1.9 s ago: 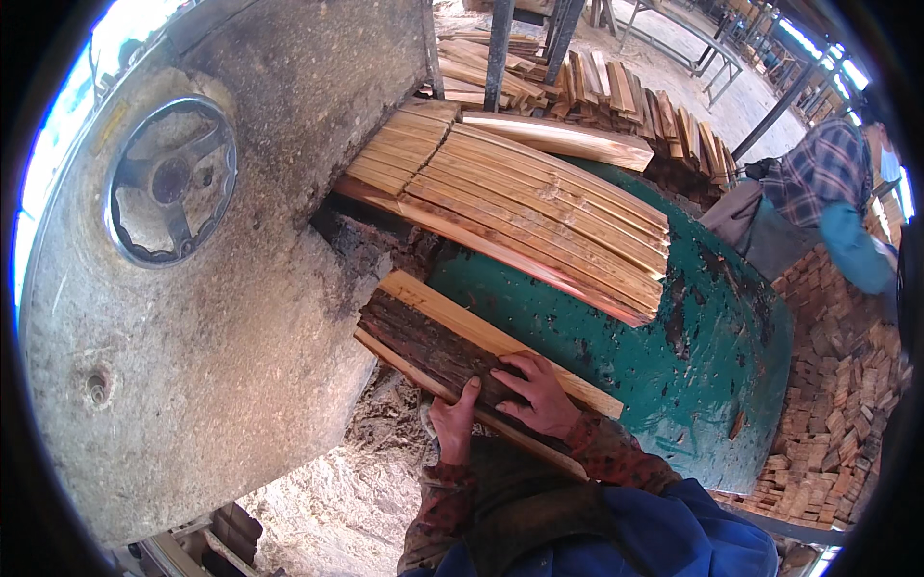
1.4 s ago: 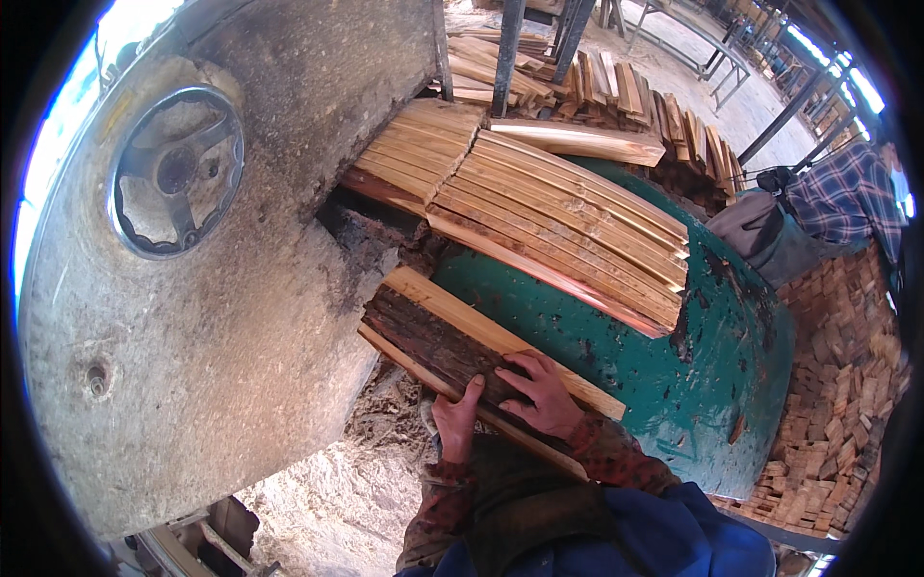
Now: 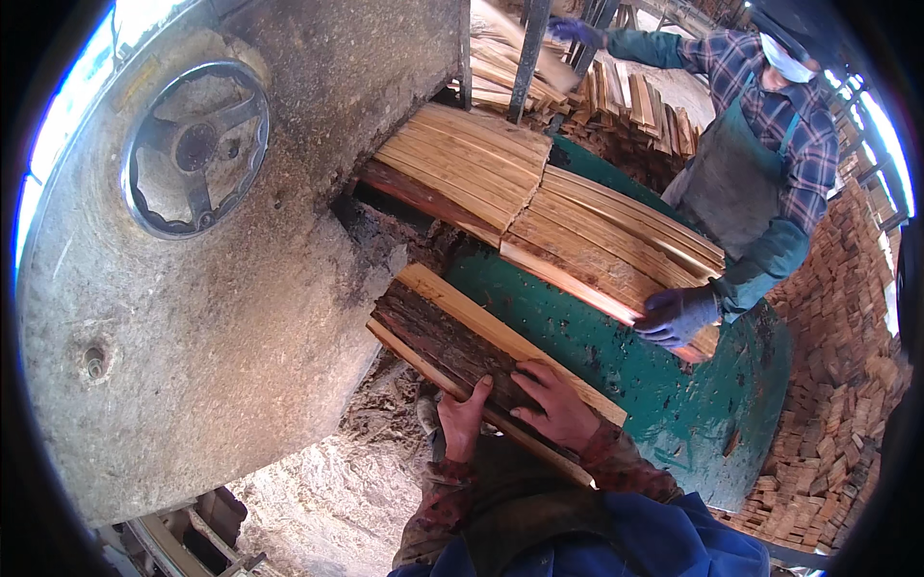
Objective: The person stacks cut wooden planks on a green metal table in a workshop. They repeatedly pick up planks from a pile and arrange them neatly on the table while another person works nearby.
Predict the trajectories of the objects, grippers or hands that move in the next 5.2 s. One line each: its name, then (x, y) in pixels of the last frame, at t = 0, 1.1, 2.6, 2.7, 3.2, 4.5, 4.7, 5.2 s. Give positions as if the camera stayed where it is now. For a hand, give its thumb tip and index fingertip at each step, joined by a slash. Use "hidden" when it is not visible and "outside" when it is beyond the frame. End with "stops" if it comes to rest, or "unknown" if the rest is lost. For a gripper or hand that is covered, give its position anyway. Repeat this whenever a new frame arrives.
dark reddish bark slab: (426, 202) (402, 213) (513, 325) (511, 325) (471, 321) (493, 337) (504, 338) (493, 336)
loose strip of dark bark: hidden (421, 215) (421, 215) (421, 215) (421, 215) (463, 348) stops
right hand: (516, 414)/(516, 376) (507, 298)/(506, 257) (557, 369)/(559, 339) (553, 367)/(556, 337) (508, 308)/(514, 284) (568, 410)/(568, 391) (565, 427)/(569, 409) (562, 415)/(564, 392)

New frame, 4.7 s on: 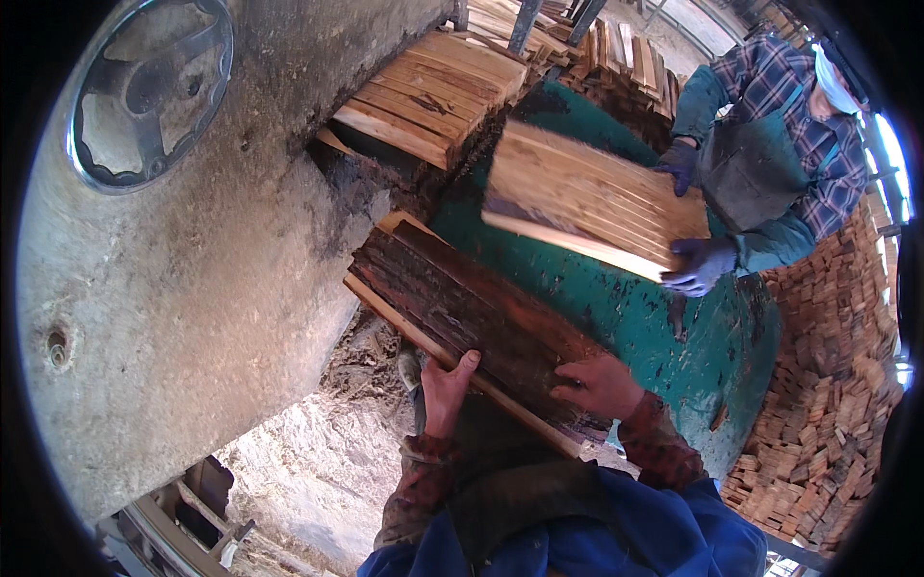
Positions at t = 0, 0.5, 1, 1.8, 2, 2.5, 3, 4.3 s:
dark reddish bark slab: (502, 296) (495, 293) (470, 270) (471, 275) (487, 288) (509, 299) (502, 301) (488, 301)
thin pale tapered wood offcut: (339, 144) (339, 144) (339, 144) (349, 150) (404, 212) (478, 310) stops
thick bark-edged plank: hidden hidden (608, 208) (608, 208) (608, 208) (608, 208) (635, 231) (516, 268)
right hand: (556, 393)/(560, 373) (555, 380)/(557, 355) (394, 221)/(395, 193) (419, 180)/(418, 181) (511, 265)/(508, 267) (611, 231)/(631, 220) (620, 210)/(651, 202) (559, 315)/(554, 279)

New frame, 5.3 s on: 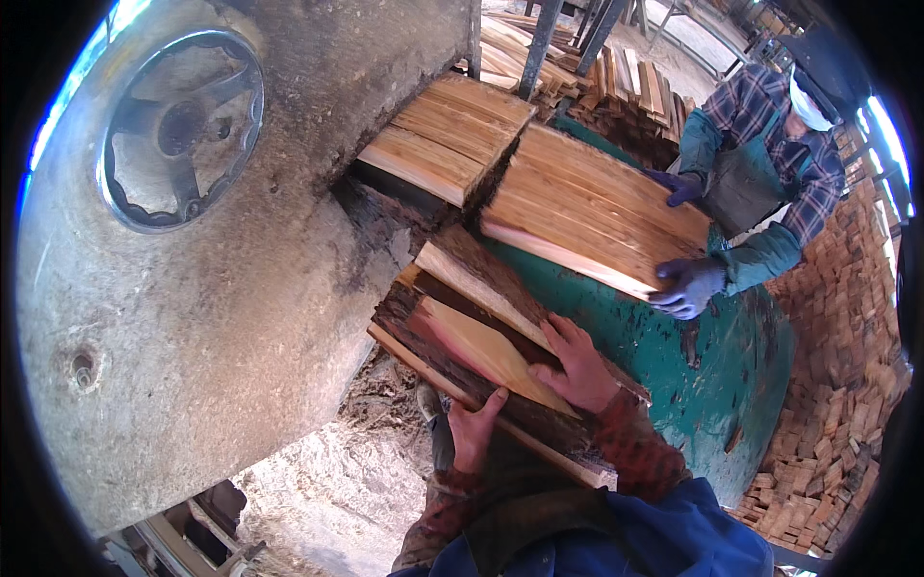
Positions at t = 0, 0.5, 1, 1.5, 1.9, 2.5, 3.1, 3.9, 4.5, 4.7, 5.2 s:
stack of bark-covered wood slabs: (484, 387) (484, 384) (486, 384) (482, 383) (482, 382) (482, 388) (485, 389) (463, 410) (473, 460) (497, 466) (599, 524)
dark reddish bark slab: (498, 329) (498, 326) (500, 332) (496, 328) (494, 325) (504, 338) (505, 337) (505, 365) (508, 438) (536, 443) (637, 514)
thin pale tapered wood offcut: (481, 351) (479, 349) (480, 351) (477, 348) (479, 347) (484, 356) (482, 349) (477, 374) (487, 421) (521, 428) (631, 506)
thick bark-edged plank: (520, 306) (526, 309) (535, 316) (530, 316) (527, 314) (525, 310) (524, 319) (534, 365) (544, 435) (575, 452) (661, 548)
left hand: (503, 390)/(480, 377) (502, 389)/(484, 377) (501, 392)/(482, 378) (500, 394)/(481, 381) (501, 392)/(480, 377) (497, 398)/(482, 384) (497, 397)/(483, 379) (465, 420)/(460, 397) (462, 441)/(469, 434) (492, 446)/(492, 436) (600, 522)/(597, 498)
right hand: (534, 371)/(548, 322) (525, 376)/(545, 317) (519, 384)/(543, 321) (520, 384)/(542, 321) (524, 383)/(543, 319) (553, 369)/(569, 318) (541, 383)/(557, 325) (512, 446)/(552, 407) (502, 485)/(543, 446) (522, 497)/(563, 467) (586, 563)/(621, 552)

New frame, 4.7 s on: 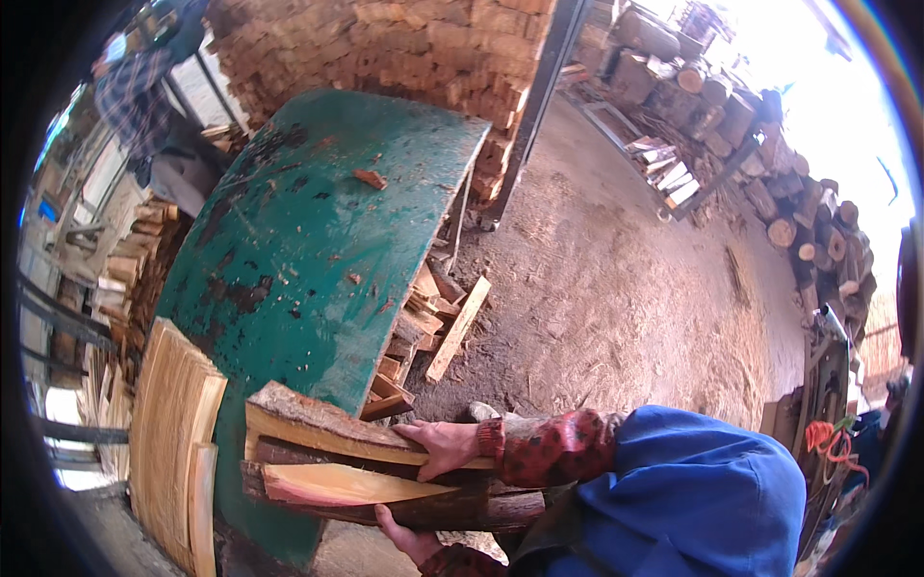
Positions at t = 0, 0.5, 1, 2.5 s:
stack of bark-covered wood slabs: (397, 499) (447, 391) (583, 229) (608, 70)
dark reddish bark slab: (368, 462) (440, 331) (585, 194) (606, 60)
thin pale tapered wood offcut: (349, 485) (419, 353) (570, 197) (600, 60)
thick bark-edged plank: (361, 433) (463, 298) (601, 186) (615, 61)
left hand: (373, 509)/(383, 488) (440, 396)/(432, 376) (580, 238)/(557, 237) (604, 73)/(599, 82)
right hand: (424, 478)/(396, 423) (512, 391)/(513, 322) (629, 256)/(633, 220) (633, 79)/(637, 75)

